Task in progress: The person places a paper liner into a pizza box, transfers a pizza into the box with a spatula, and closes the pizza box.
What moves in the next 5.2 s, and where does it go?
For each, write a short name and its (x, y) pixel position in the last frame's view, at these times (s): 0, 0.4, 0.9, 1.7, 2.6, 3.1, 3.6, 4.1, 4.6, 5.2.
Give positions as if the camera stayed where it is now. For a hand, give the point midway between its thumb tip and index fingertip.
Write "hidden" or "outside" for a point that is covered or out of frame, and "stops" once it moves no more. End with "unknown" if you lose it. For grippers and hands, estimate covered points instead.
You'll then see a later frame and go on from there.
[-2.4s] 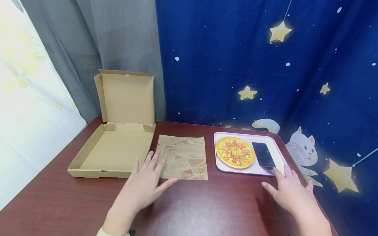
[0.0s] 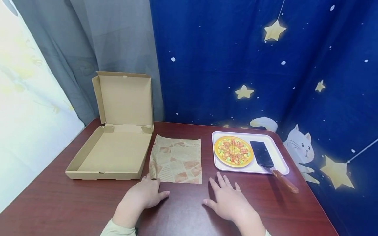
printed brown paper liner: (177, 159) (180, 161) (182, 162) (184, 161) (183, 162) (179, 159) (178, 155) (172, 157) (167, 155) (159, 153)
left hand: (161, 188) (162, 188) (166, 180) (158, 162) (155, 158) (155, 155) (150, 151) (144, 150) (139, 150) (130, 149)
right hand: (203, 190) (195, 194) (196, 195) (195, 198) (203, 193) (206, 192) unknown

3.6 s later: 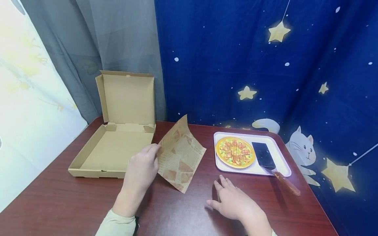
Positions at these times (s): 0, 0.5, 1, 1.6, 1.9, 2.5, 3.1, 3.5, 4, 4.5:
printed brown paper liner: (180, 155) (174, 157) (169, 155) (161, 153) (159, 153) (152, 153) (146, 152) (142, 151) (136, 151) (128, 151)
left hand: (152, 150) (146, 149) (141, 149) (133, 148) (130, 149) (120, 147) (111, 148) (107, 149) (101, 151) (96, 155)

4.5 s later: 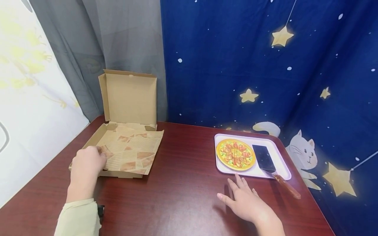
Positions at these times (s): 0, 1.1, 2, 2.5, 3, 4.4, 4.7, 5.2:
printed brown paper liner: (130, 150) (122, 152) (119, 151) stops
left hand: (98, 153) (90, 151) (105, 147) (128, 141) (145, 147) (146, 151) stops
right hand: (219, 188) (220, 190) (227, 186) (231, 182) (238, 179) (269, 180) (270, 182) (271, 184)

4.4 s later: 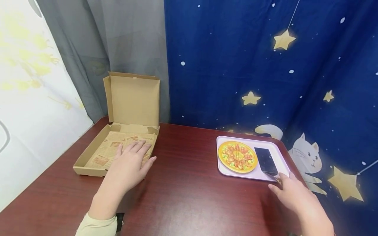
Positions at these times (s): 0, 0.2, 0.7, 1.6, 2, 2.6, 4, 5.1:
metal spatula with wooden handle: (272, 172) (272, 172) (273, 172) (273, 172) (273, 171) (276, 166) (271, 169) (264, 184)
left hand: (149, 151) (149, 151) (148, 152) (148, 155) (147, 155) (148, 154) (147, 154) (144, 157)
right hand: (271, 182) (272, 185) (273, 186) (276, 183) (277, 181) (280, 172) (280, 177) (275, 196)

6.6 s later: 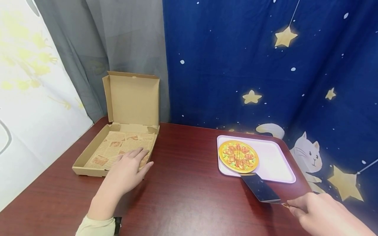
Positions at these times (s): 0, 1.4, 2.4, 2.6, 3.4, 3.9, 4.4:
metal spatula with wooden handle: (270, 199) (255, 187) (249, 177) (249, 176) (248, 173) (247, 171) (246, 169)
left hand: (147, 157) (156, 152) (154, 153) (154, 153) stops
right hand: (283, 214) (262, 199) (254, 189) (254, 188) (253, 184) (252, 180) (250, 176)

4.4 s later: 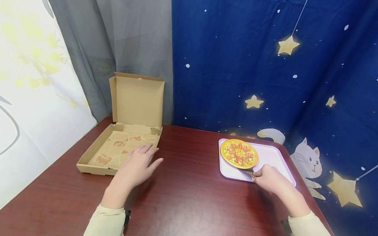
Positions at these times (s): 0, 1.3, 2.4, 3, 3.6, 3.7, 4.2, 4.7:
metal spatula with wooden handle: (247, 171) (246, 170) (246, 170) (247, 168) (246, 164) stops
small round pizza: (240, 153) (237, 153) (237, 153) (238, 151) (235, 147) (235, 147) (234, 145) (229, 145)
right hand: (252, 179) (250, 176) (251, 176) (253, 174) (253, 171) (253, 171) (254, 171) (250, 170)

